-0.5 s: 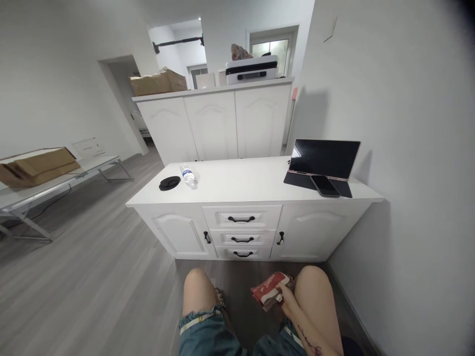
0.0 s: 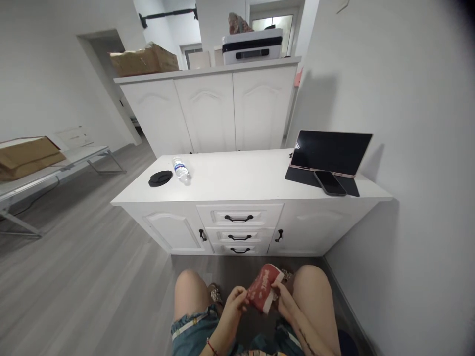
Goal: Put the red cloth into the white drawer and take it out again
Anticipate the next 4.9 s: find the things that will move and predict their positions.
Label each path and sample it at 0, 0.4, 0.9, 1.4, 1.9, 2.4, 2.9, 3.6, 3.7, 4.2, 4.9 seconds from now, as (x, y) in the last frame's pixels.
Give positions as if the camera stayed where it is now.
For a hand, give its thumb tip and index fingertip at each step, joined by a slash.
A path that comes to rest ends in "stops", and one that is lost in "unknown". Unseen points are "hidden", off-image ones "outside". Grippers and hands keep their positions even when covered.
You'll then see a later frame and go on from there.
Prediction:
red cloth with white lettering: (264, 288) (259, 288) (247, 290) (278, 267) (285, 263) (287, 266) (282, 254) (273, 233) (265, 233) (227, 231) (221, 230)
white drawer with black handle: (239, 216) (239, 216) (239, 216) (239, 216) (239, 215) (239, 224) (240, 241) (242, 269) stops
left hand: (249, 291)/(247, 295) (242, 283)/(249, 281) (238, 287)/(235, 273) (235, 250)/(233, 247) (234, 216)/(233, 219) (234, 226)/(232, 231) (233, 245)/(232, 248) (232, 274)/(234, 275) stops

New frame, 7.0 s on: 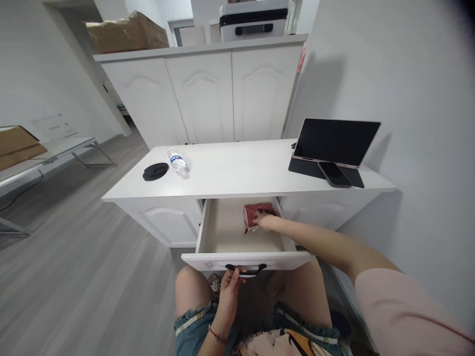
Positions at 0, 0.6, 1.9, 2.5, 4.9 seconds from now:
red cloth with white lettering: (258, 216) (261, 234) (234, 221) (246, 213) (228, 235)
white drawer with black handle: (246, 262) (246, 263) (247, 263) (246, 259) (245, 237)
left hand: (238, 269)/(240, 272) (238, 270)/(240, 273) (238, 269)/(240, 276) (238, 265)/(240, 273) (239, 248)/(236, 244)
right hand: (266, 229)/(255, 225) (270, 250)/(266, 251) (236, 231)/(229, 231) (246, 214)/(241, 208) (224, 251)/(219, 253)

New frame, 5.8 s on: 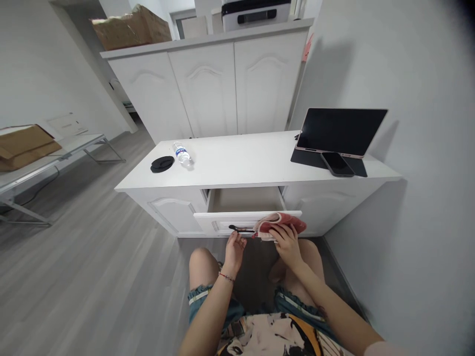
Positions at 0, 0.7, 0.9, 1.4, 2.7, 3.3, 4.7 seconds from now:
red cloth with white lettering: (279, 225) (265, 238) (252, 240) (212, 235) (267, 223) (282, 228) (264, 270)
white drawer with black handle: (246, 223) (247, 224) (247, 224) (247, 224) (247, 224) (246, 222) (244, 199)
left hand: (237, 232)/(236, 235) (237, 237)/(236, 235) (229, 245)/(228, 243) (217, 260)/(216, 264) (242, 230)/(238, 232) (242, 226)/(240, 229) (250, 233)/(251, 236)
right hand: (277, 239)/(266, 231) (263, 235)/(268, 229) (253, 236)/(254, 229) (220, 231)/(216, 230) (284, 223)/(281, 216) (296, 233)/(298, 229) (270, 267)/(267, 265)

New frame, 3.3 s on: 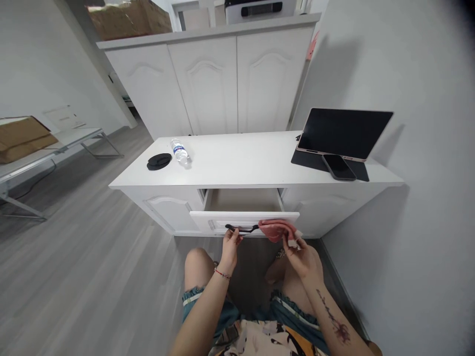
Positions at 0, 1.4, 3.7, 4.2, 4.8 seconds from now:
red cloth with white lettering: (280, 231) (260, 274) hidden hidden (283, 231)
white drawer with black handle: (243, 223) (243, 200) stops
left hand: (239, 229)/(237, 231) (247, 236)/(248, 238) (233, 227)/(231, 227) (237, 220)/(236, 222) (240, 231)/(237, 233)
right hand: (294, 237)/(296, 233) (266, 272)/(263, 269) unknown

